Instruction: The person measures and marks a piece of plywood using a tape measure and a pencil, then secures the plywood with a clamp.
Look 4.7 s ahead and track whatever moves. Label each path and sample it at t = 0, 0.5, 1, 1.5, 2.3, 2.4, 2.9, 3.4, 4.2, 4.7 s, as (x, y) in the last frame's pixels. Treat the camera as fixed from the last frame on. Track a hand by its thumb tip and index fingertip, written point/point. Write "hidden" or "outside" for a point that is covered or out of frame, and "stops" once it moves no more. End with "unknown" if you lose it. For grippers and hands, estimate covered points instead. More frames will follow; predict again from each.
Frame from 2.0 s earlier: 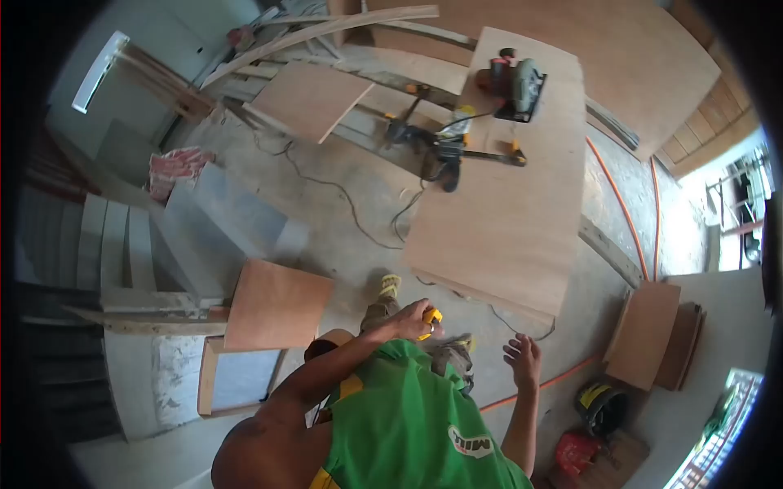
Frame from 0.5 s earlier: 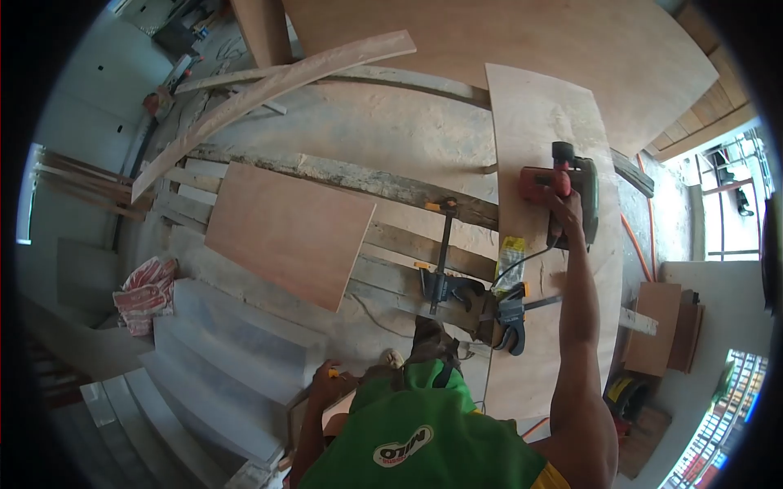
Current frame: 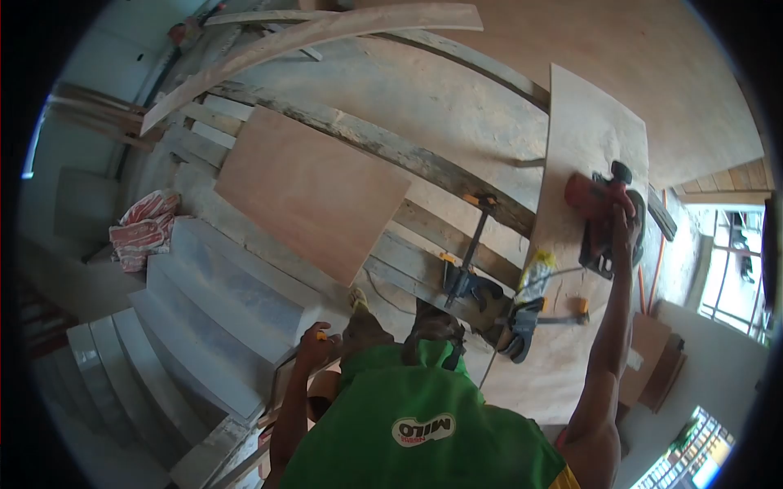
yellow tape measure: (322, 336) (316, 305) (277, 307) (265, 313) (307, 300) (319, 307) (436, 302) (440, 290) (346, 312) (414, 360)
red and grey circular saw: (606, 218) (517, 197) (302, 186) stops
yellow plastic packet: (536, 276) (536, 276) (536, 276) (536, 276) (536, 276) (536, 276) (540, 269) (551, 276) (439, 394) (363, 440)
left hand: (337, 337)/(327, 327) (329, 309)/(322, 296) (286, 296)/(286, 290) (279, 302)/(279, 299) (326, 294)/(326, 288) (337, 303)/(338, 298) (453, 313)/(440, 294) (456, 296)/(440, 271) (362, 319)/(365, 302) (419, 373)/(418, 358)
right hand: (620, 203)/(619, 196) (532, 195)/(525, 197) (286, 197)/(298, 186) (258, 200)/(274, 186) (309, 272)/(327, 244) (438, 274)/(470, 265) (519, 287)/(552, 281) (533, 282)/(561, 276) (441, 407)/(437, 395) (376, 443)/(369, 439)

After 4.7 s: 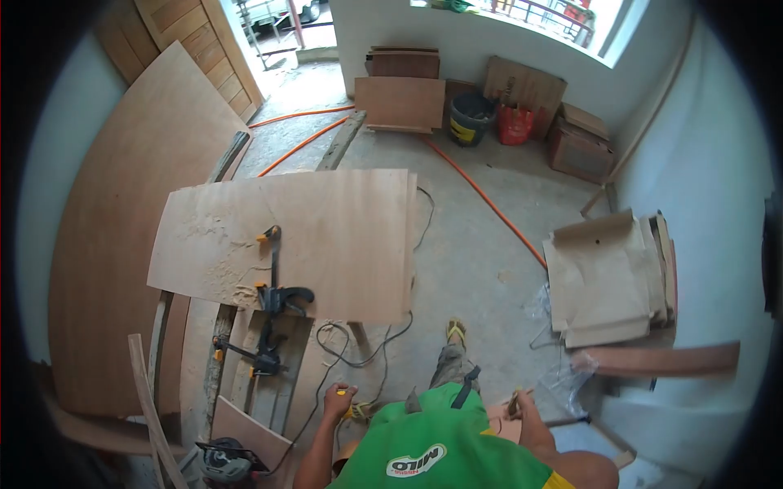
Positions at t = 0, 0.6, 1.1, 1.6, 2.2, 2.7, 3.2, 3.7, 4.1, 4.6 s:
yellow tape measure: (343, 394) (421, 341) (396, 329) (391, 358) (407, 384) (399, 354) (416, 331) (414, 330) (364, 333) (326, 325)
yellow plastic packet: (514, 403) (494, 150) (411, 116) stops
black and orange bar clamp: (275, 281) (275, 281) (275, 281) (275, 281) (267, 296) (252, 355) stops
long plywood sheet with sawdust: (288, 242) (288, 242) (288, 242) (288, 242) (288, 242) (288, 242) (276, 247) (277, 245) (262, 242) (255, 240)
left hand: (355, 388)/(346, 388) (437, 329)/(425, 334) (406, 315)/(398, 323) (387, 342)/(388, 353) (393, 372)/(401, 380) (393, 341)/(392, 345) (398, 313)/(400, 321) (388, 316)/(399, 323) (339, 315)/(352, 326) (304, 310)/(316, 321)
right hand: (515, 389)/(516, 394) (501, 142)/(500, 147) (428, 222)/(433, 228) (307, 258)/(311, 249) (288, 304)/(278, 301) (258, 393)/(251, 389) (375, 179)/(375, 162) (390, 176)/(404, 174) (354, 177)/(371, 174) (327, 176)/(336, 173)

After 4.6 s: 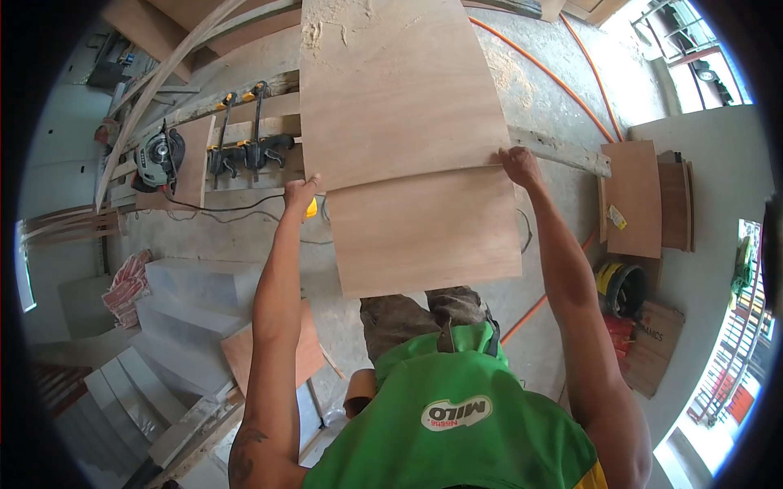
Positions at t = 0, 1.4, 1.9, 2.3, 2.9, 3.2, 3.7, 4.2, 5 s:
yellow tape measure: (311, 208) (282, 242) (288, 221) (288, 221) (291, 225) (291, 225) (292, 227) (294, 246) (274, 219)
long plywood sheet with sawdust: (394, 73) (369, 85) (368, 65) (369, 64) (361, 68) (360, 70) (359, 80) (359, 89) (368, 49)
left hand: (319, 177)/(312, 194) (284, 210)/(265, 208) (289, 189)/(288, 190) (289, 191)/(288, 191) (292, 193)/(285, 191) (293, 193)/(285, 192) (293, 193)/(282, 192) (299, 214)/(277, 214) (287, 187)/(283, 192)
right hand: (502, 151)/(513, 158) (479, 199)/(483, 197) (459, 174)/(468, 184) (459, 179)/(464, 184) (459, 180)/(466, 182) (458, 181)/(466, 184) (458, 180)/(468, 184) (461, 177)/(471, 181) (457, 170)/(472, 182)

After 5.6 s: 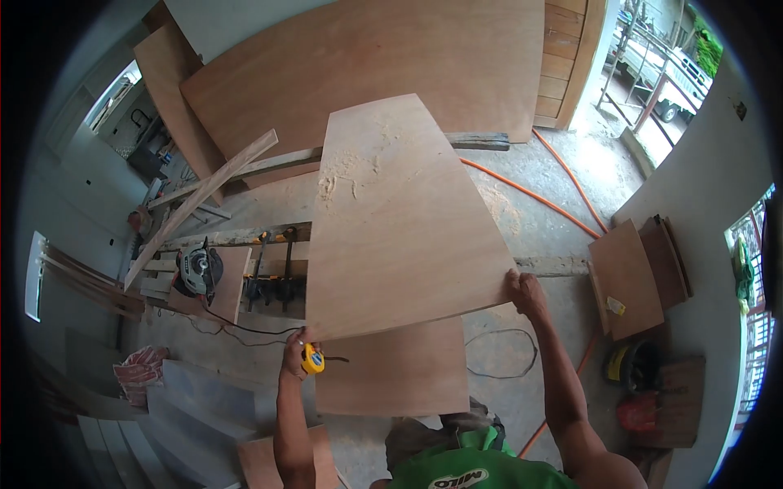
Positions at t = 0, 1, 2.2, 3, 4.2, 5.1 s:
yellow tape measure: (312, 358) (459, 278) (435, 33) (439, 38) (550, 159) (629, 284)
long plywood sheet with sawdust: (394, 208) (428, 168) (456, 46) (413, 64) (488, 61) (488, 61)
left hand: (306, 330)/(314, 333) (445, 231)/(433, 236) outside/(407, 5) (422, 18)/(419, 28) (526, 155)/(527, 178) (627, 271)/(618, 289)
right hand: (511, 268)/(515, 291) (616, 265)/(600, 256) (613, 169)/(614, 173) (569, 131)/(570, 134) (536, 153)/(537, 168) (621, 282)/(619, 281)

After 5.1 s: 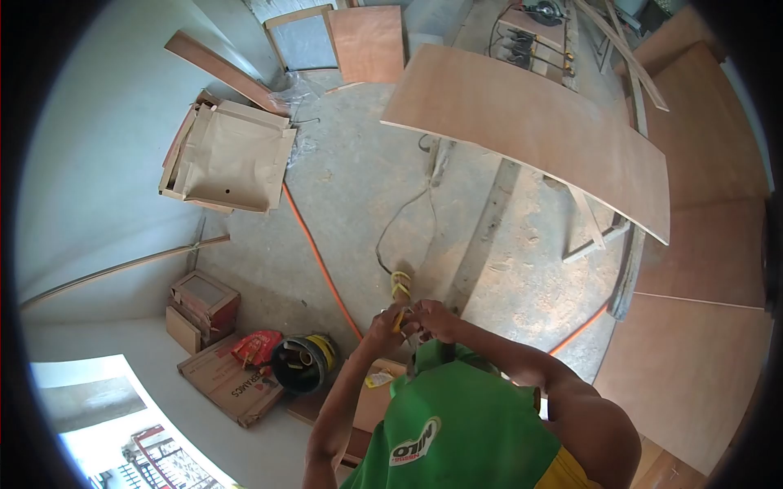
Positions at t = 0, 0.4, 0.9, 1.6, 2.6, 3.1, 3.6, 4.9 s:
yellow tape measure: (399, 322) (311, 292) (364, 208) (333, 116) (396, 116) (395, 119) (397, 115) (397, 93)
left hand: (415, 325)/(404, 300) (315, 303)/(318, 294) (363, 212)/(365, 213) (335, 132)/(331, 133) (400, 117)/(397, 121) (400, 119)/(394, 123) (401, 113)/(398, 117) (402, 95)/(402, 99)
right hand: (408, 313)/(410, 316) (438, 209)/(444, 211) (429, 205)/(424, 212) (541, 165)/(531, 166) (523, 155)/(517, 155) (521, 157)/(516, 157) (519, 151)/(513, 154) (555, 134)/(552, 139)

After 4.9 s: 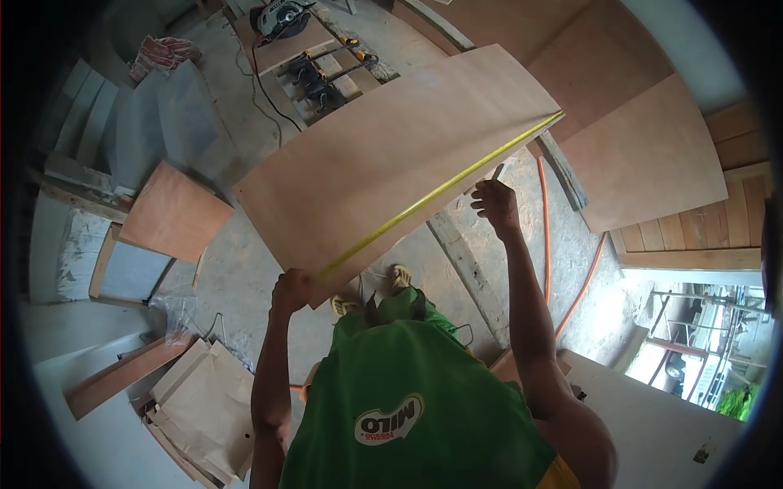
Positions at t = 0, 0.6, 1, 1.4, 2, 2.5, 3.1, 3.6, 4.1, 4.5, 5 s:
yellow tape measure: (303, 284) (314, 294) (314, 293) (316, 297) stops
yellow pencil: hidden hidden hidden (418, 256) (417, 231) (405, 232) (401, 234) (398, 236) (379, 233) (377, 221) (376, 232)
left hand: (311, 281)/(311, 280) (320, 288)/(314, 289) stops

